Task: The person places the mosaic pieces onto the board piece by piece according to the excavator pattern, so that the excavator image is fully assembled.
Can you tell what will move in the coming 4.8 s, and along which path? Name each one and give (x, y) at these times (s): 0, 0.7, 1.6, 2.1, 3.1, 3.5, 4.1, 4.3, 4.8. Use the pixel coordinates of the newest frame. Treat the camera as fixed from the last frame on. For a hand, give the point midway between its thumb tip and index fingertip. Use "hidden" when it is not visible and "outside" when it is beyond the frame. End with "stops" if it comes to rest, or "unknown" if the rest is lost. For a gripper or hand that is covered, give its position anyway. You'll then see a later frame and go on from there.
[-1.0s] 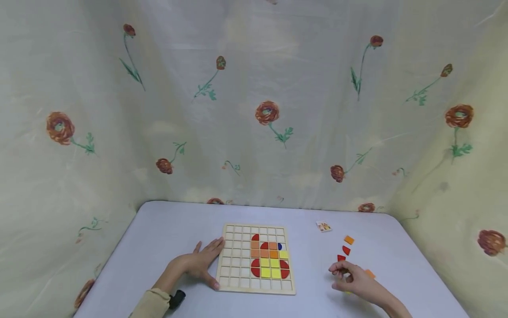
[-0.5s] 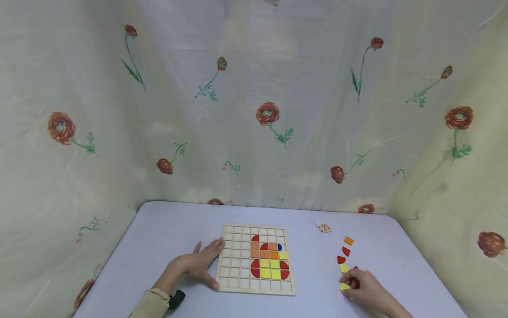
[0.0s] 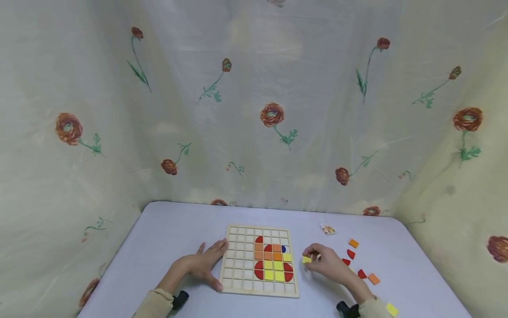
yellow square tile: (306, 260) (268, 239) stops
red quarter-circle tile: hidden (357, 286) (357, 286) (357, 286) (355, 285) (339, 274) (282, 241) (277, 239) (275, 240)
right hand: (305, 254) (270, 234) (276, 232) (332, 268) (351, 278) (335, 267) (283, 237) (278, 236) (278, 234)

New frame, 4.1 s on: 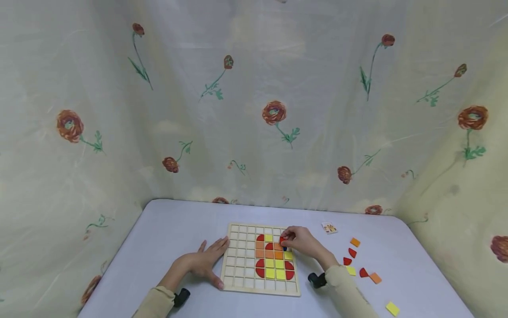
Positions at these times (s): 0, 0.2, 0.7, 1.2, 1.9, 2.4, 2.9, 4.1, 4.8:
yellow square tile: (393, 308) (393, 308) (393, 308) (393, 308) (393, 308) (392, 306) hidden (252, 244) (251, 244)
right hand: (284, 236) (280, 234) (280, 233) (282, 230) (360, 262) (383, 297) unknown

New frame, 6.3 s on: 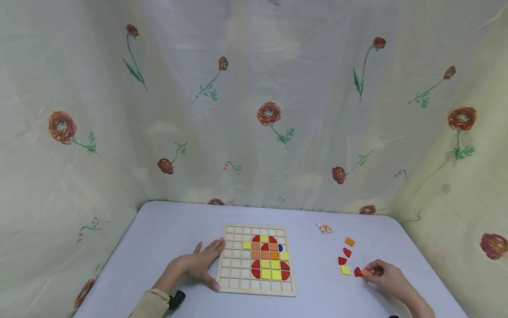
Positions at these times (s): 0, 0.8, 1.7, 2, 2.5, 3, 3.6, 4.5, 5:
light orange square tile: (366, 273) (256, 245) (238, 245) stops
red quarter-circle tile: (357, 272) (357, 272) (357, 272) (357, 272) (357, 272) (357, 272) (359, 271) (253, 246) (231, 245)
right hand: (361, 266) (261, 242) (243, 239) (250, 241) (313, 255) (354, 262) (356, 263) (257, 241) (237, 239)

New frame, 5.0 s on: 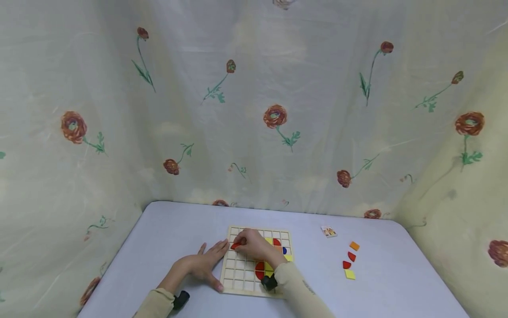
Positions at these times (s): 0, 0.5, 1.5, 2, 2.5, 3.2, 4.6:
orange square tile: (354, 246) (354, 246) (354, 246) (356, 243) (355, 246) (280, 249) (231, 255)
right hand: (241, 241) (239, 240) (300, 235) (349, 236) (352, 241) (283, 242) (238, 247)

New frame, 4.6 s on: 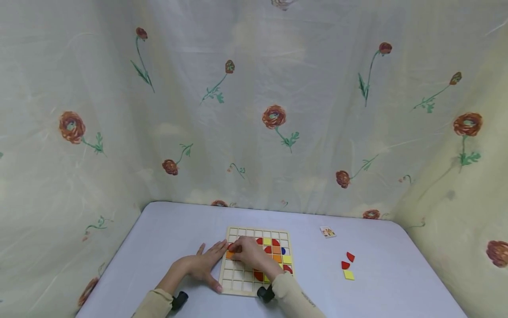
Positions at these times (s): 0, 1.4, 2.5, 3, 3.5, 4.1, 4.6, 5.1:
yellow square tile: hidden (348, 271) (254, 267) (230, 263) stops
right hand: (236, 247) (346, 264) (259, 261) (237, 258) (236, 257) (299, 256) (343, 257) (341, 258)

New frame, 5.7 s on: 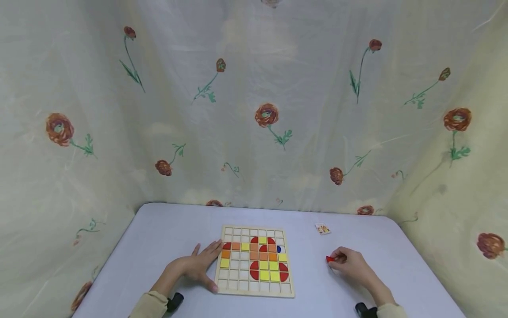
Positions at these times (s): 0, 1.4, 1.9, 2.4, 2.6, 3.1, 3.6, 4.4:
red quarter-circle tile: (330, 259) (224, 271) stops
red quarter-circle tile: (346, 253) (346, 253) (346, 253) (347, 253) (348, 253) (344, 256) (324, 258) (235, 275)
right hand: (329, 255) (229, 266) (256, 263) (332, 246) (345, 247) (343, 250) (324, 253) (241, 268)

